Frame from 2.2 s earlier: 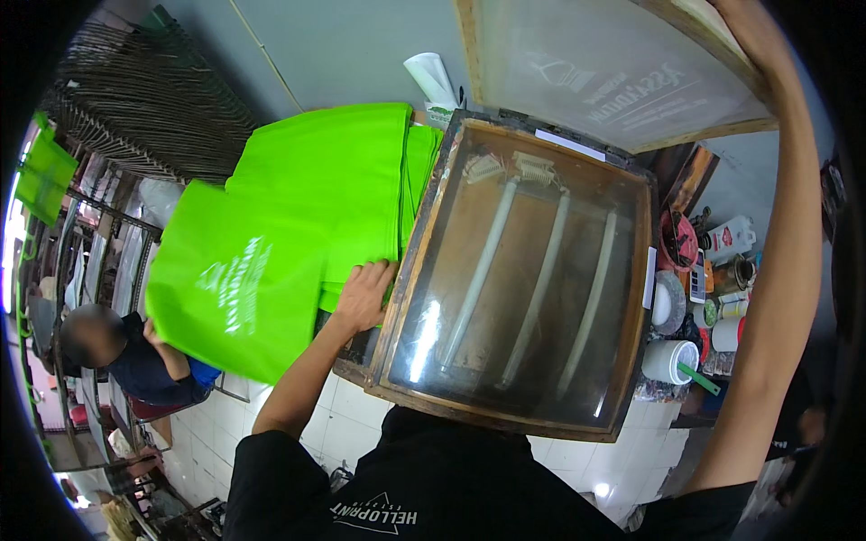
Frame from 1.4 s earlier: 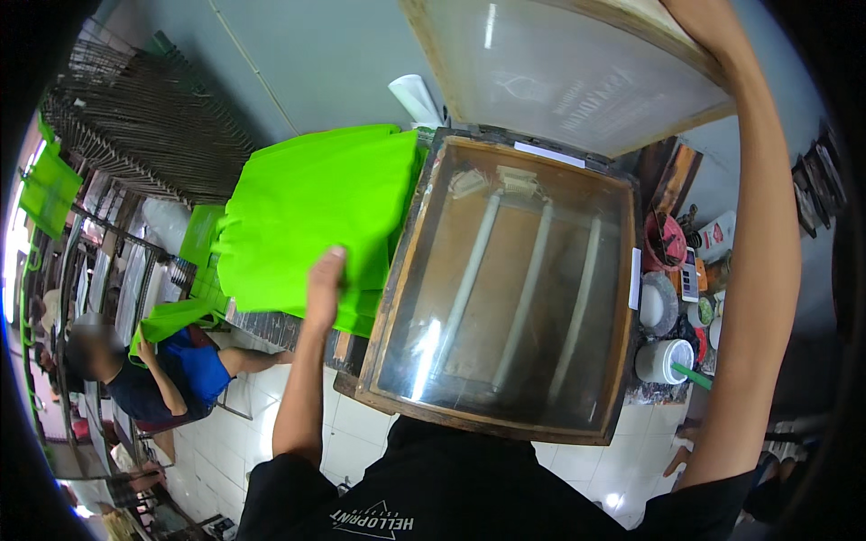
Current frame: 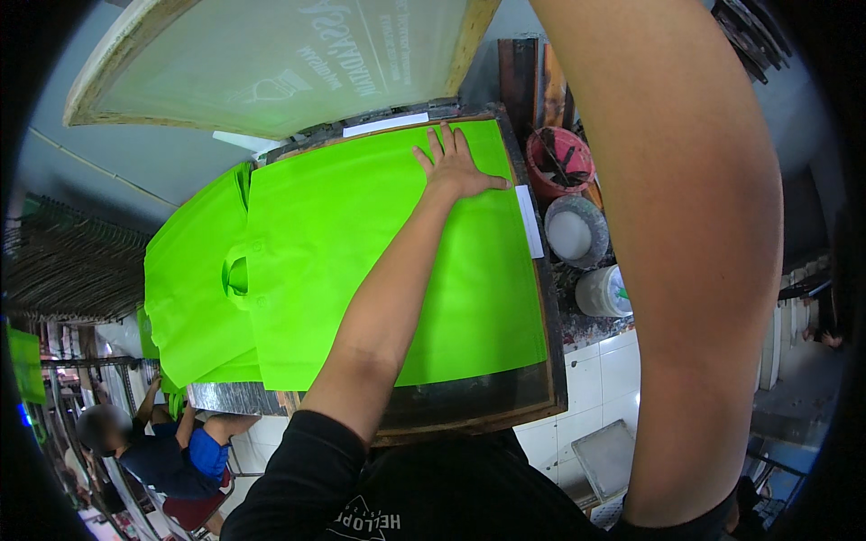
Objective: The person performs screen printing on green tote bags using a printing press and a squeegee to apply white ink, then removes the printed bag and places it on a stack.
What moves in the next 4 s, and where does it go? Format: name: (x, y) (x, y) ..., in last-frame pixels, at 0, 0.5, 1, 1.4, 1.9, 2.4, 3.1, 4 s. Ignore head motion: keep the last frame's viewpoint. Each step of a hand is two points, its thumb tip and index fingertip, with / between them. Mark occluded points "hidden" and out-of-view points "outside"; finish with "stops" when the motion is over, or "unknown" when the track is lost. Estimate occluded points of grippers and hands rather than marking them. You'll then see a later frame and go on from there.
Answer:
wooden screen printing frame: hidden hidden hidden (326, 229) (385, 241) (390, 241) (379, 246) (379, 246)
metal squeegee: hidden hidden hidden (250, 237) (361, 322) (361, 282) (351, 139) (361, 293)
green tote bag: (392, 257) (393, 256) (394, 253) (280, 276) stops
left hand: (506, 193)/(455, 131) (505, 187)/(451, 127) (504, 175)/(446, 119) (286, 361)/(314, 320) (384, 378)/(389, 397) (385, 388)/(391, 403) (329, 260)/(329, 241) (335, 299)/(330, 290)

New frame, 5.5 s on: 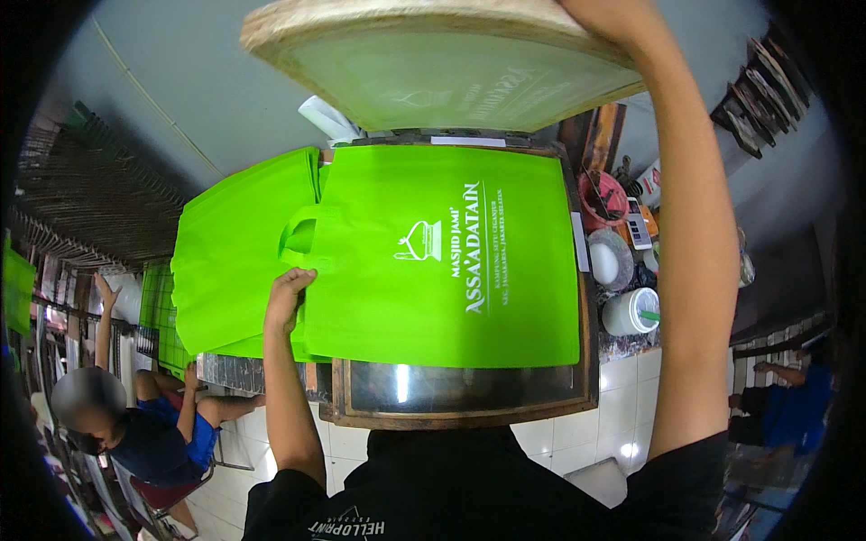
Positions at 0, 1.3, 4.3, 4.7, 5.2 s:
wooden screen printing frame: (447, 65) (480, 60) (418, 61) (427, 197) (448, 241)
metal squeegee: hidden hidden hidden (463, 114) (436, 145)
green tote bag: (444, 254) (171, 406) hidden hidden hidden
green tote bag: (237, 250) (237, 250) (441, 261) (337, 255) (337, 255)
left hand: (309, 274)/(311, 280) (307, 288)/(303, 272) (560, 195)/(516, 144) (400, 292)/(423, 278) (415, 371)/(433, 371)
right hand: outside outside outside (516, 145)/(543, 146) (469, 162)/(476, 151)

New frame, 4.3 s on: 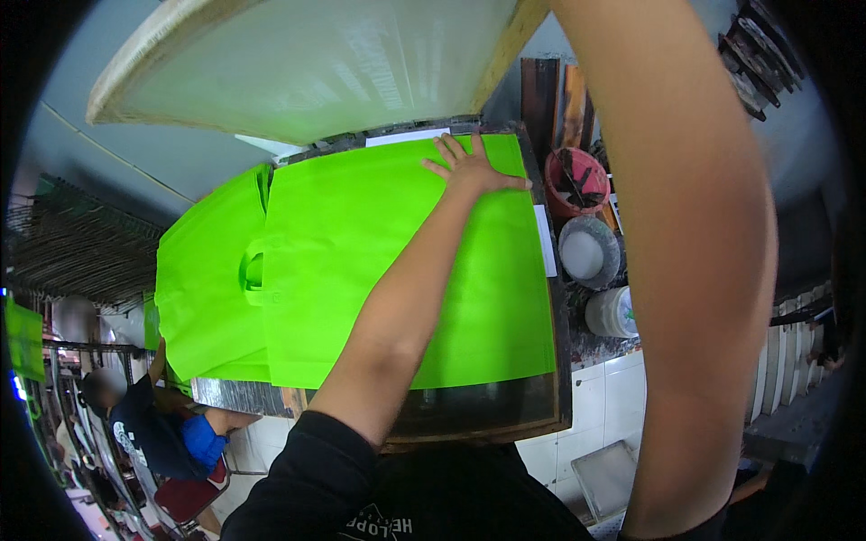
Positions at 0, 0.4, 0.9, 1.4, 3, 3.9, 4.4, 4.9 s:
wooden screen printing frame: (325, 65) (340, 223) (395, 254) stops
metal squeegee: hidden (281, 160) (364, 153) (358, 141) (396, 231) (424, 176) (484, 250) (470, 249)
green tote bag: (409, 264) (284, 282) stops
left hand: (525, 184)/(471, 130) (287, 350)/(323, 325) (368, 393)/(389, 391) (321, 399)/(337, 416) (303, 398)/(328, 412) (298, 397)/(330, 411) stops
right hand: outside (341, 185)/(403, 166) (399, 167)/(409, 151) (384, 138)/(400, 127) (435, 217)/(422, 213) (437, 190)/(461, 186) (491, 275)/(514, 280) (474, 272)/(494, 279)

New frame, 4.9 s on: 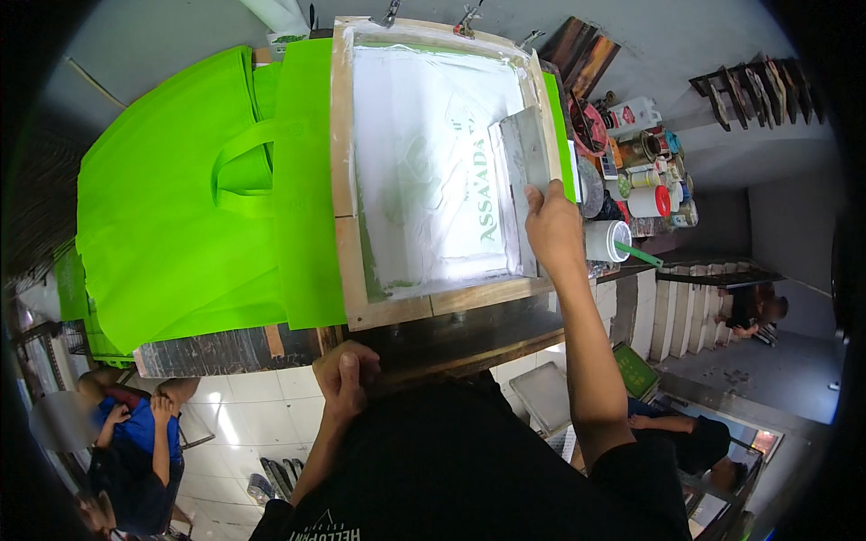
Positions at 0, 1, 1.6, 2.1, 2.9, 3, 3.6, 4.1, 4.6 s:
wooden screen printing frame: (440, 165) (440, 165) (440, 165) (440, 165) (440, 165) (440, 165) (440, 165) (440, 165) (467, 157)
metal squeegee: (526, 169) (453, 206) (460, 263) (436, 87) (439, 43) (437, 52) (446, 154) (460, 271) (484, 270)
left hand: (344, 353)/(373, 360) (336, 336)/(364, 340) (332, 334)/(359, 338) (324, 350)/(354, 349) (414, 44)/(396, 35) (413, 54)/(394, 44) (421, 160)/(398, 149) (426, 290)/(421, 275) (407, 316)/(318, 290)
right hand: (531, 191)/(546, 200) (482, 219)/(478, 207) (483, 277)/(481, 263) (468, 104)/(463, 92) (459, 59)/(479, 54) (457, 67)/(478, 63) (471, 165)/(500, 159) (484, 277)/(507, 264) (541, 268)/(550, 253)

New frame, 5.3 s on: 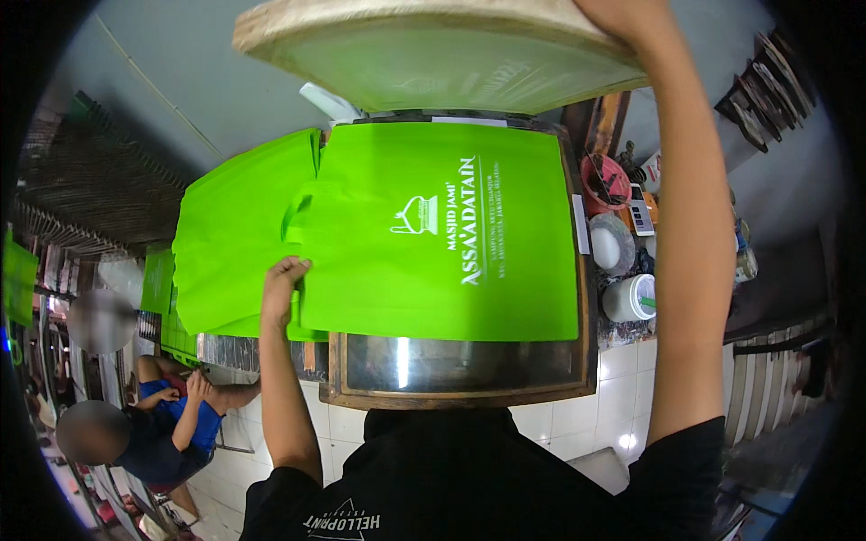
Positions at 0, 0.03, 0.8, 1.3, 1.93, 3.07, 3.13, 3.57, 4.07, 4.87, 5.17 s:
wooden screen printing frame: (447, 57) (445, 55) (465, 45) (477, 39) (484, 39) hidden hidden hidden (456, 43) (453, 222) (456, 223)
green tote bag: (440, 230) (428, 234) (119, 421) (119, 421) (119, 421) (119, 421) (119, 421) (119, 421) hidden hidden hidden
green tote bag: (237, 237) (237, 237) (237, 237) (242, 241) (364, 264) (448, 244) (449, 243) (447, 241) (444, 240) (334, 235) (334, 235)
left hand: (301, 262)/(301, 269) (289, 262)/(289, 268) (334, 299)/(326, 276) (273, 252)/(278, 250) (488, 324)/(491, 314) (557, 197)/(519, 137) (556, 198)/(517, 137) unknown

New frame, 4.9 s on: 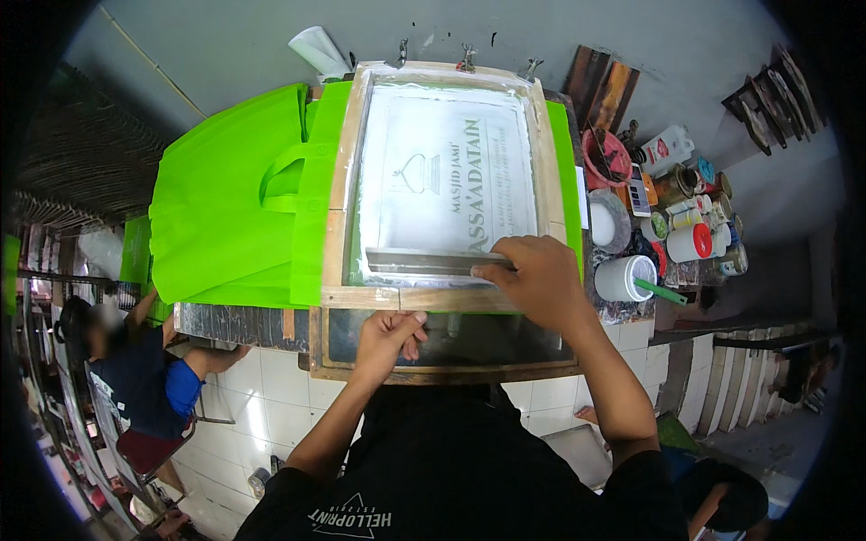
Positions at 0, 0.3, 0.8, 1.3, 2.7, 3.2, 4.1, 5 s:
wooden screen printing frame: (447, 183) (449, 185) (444, 187) (439, 175) (447, 184) (424, 127) (487, 0) (471, 2)
metal squeegee: (440, 265) (435, 272) (440, 90) (436, 81) (443, 276) (441, 99) hidden hidden
green tote bag: (317, 196) (317, 196) (317, 196) (317, 196) (317, 196) (317, 196) (223, 238) (110, 370)
green tote bag: (221, 203) (221, 203) (221, 203) (221, 203) (221, 203) (221, 203) (221, 203) (333, 215)
left hand: (421, 315)/(423, 329) (422, 320)/(422, 327) (404, 320)/(421, 324) (418, 79)/(408, 55) (390, 314)/(346, 242) (321, 201)/(210, 123) (192, 218)/(179, 205) (461, 303)/(467, 292)
right hand: (480, 270)/(501, 263) (466, 278)/(480, 270) (465, 98)/(477, 83) (445, 98)/(476, 86) (468, 291)/(478, 278) (541, 127)/(551, 97) outside outside

